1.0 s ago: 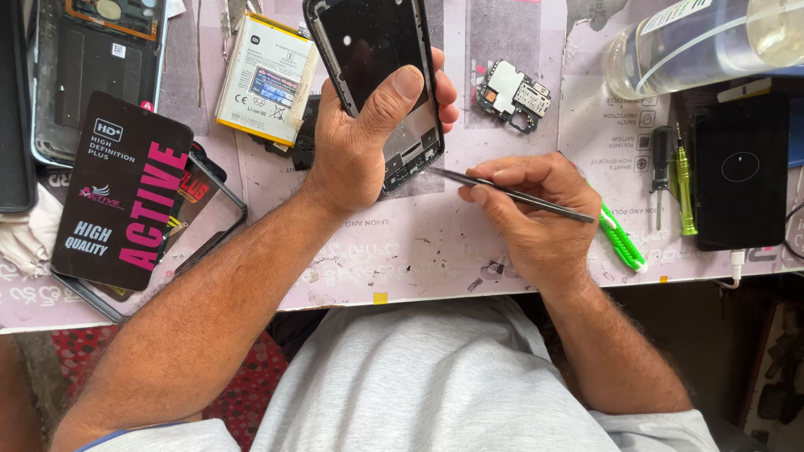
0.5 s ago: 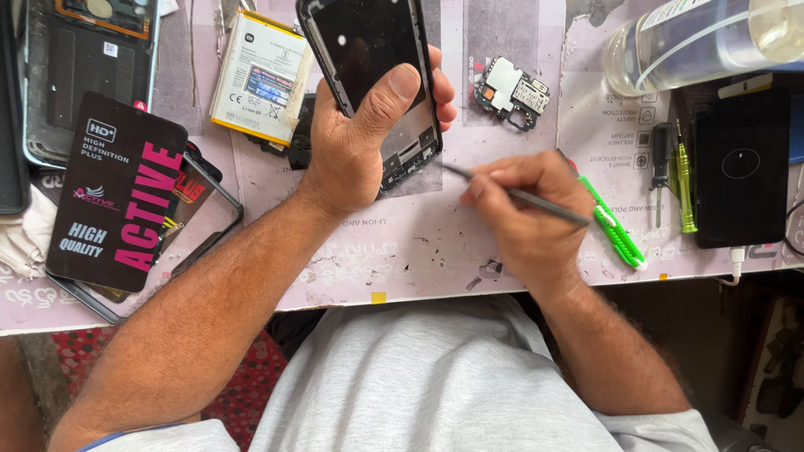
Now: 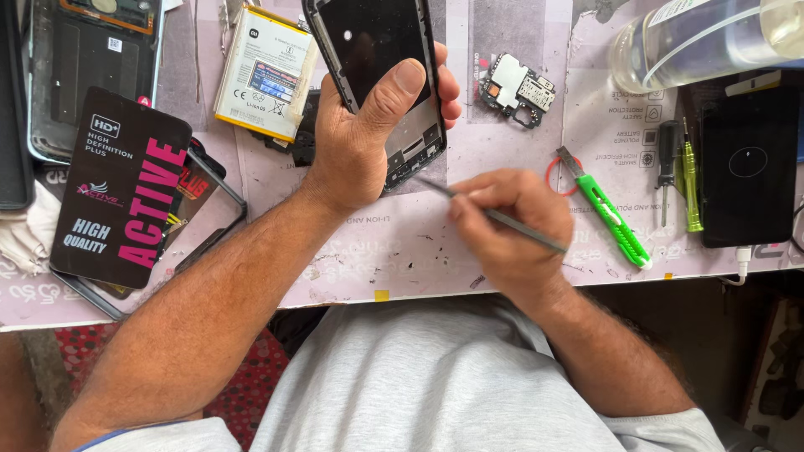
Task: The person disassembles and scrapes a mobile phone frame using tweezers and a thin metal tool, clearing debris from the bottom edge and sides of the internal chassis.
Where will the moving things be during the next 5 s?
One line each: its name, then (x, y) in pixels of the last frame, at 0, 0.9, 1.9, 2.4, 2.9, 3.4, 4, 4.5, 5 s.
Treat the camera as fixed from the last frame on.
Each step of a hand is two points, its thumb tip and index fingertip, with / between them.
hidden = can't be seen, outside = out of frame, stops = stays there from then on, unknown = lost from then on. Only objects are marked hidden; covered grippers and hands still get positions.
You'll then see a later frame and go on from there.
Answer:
dark metal tweezers: (491, 215) (489, 217) (485, 223) (485, 224) (482, 233) (479, 233) (477, 231) stops
right hand: (460, 202)/(482, 201) (458, 200)/(479, 206) (454, 207)/(476, 211) (452, 206)/(474, 210) (442, 214)/(459, 210) (439, 215)/(457, 214) (438, 210)/(461, 212) (443, 205)/(462, 207) (442, 205)/(462, 206)

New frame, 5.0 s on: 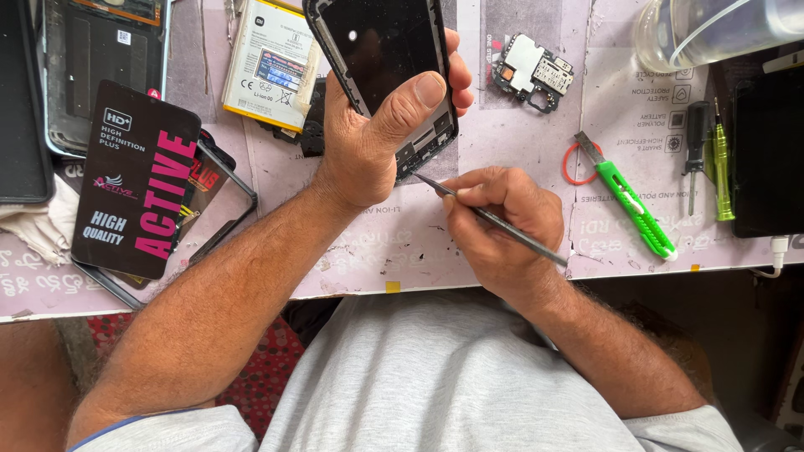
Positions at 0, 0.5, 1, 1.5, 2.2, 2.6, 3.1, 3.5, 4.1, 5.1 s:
dark metal tweezers: (490, 218) (496, 213) (493, 218) (500, 214) (492, 217) (498, 211) (498, 210) (502, 209) (506, 204) (541, 195)
right hand: (452, 197)/(472, 197) (457, 190)/(477, 193) (454, 197)/(472, 198) (462, 190)/(482, 193) (455, 195)/(475, 198) (459, 189)/(479, 191) (460, 186)/(479, 191) (465, 184)/(484, 188) (469, 178)/(487, 185) (500, 172)/(515, 168)

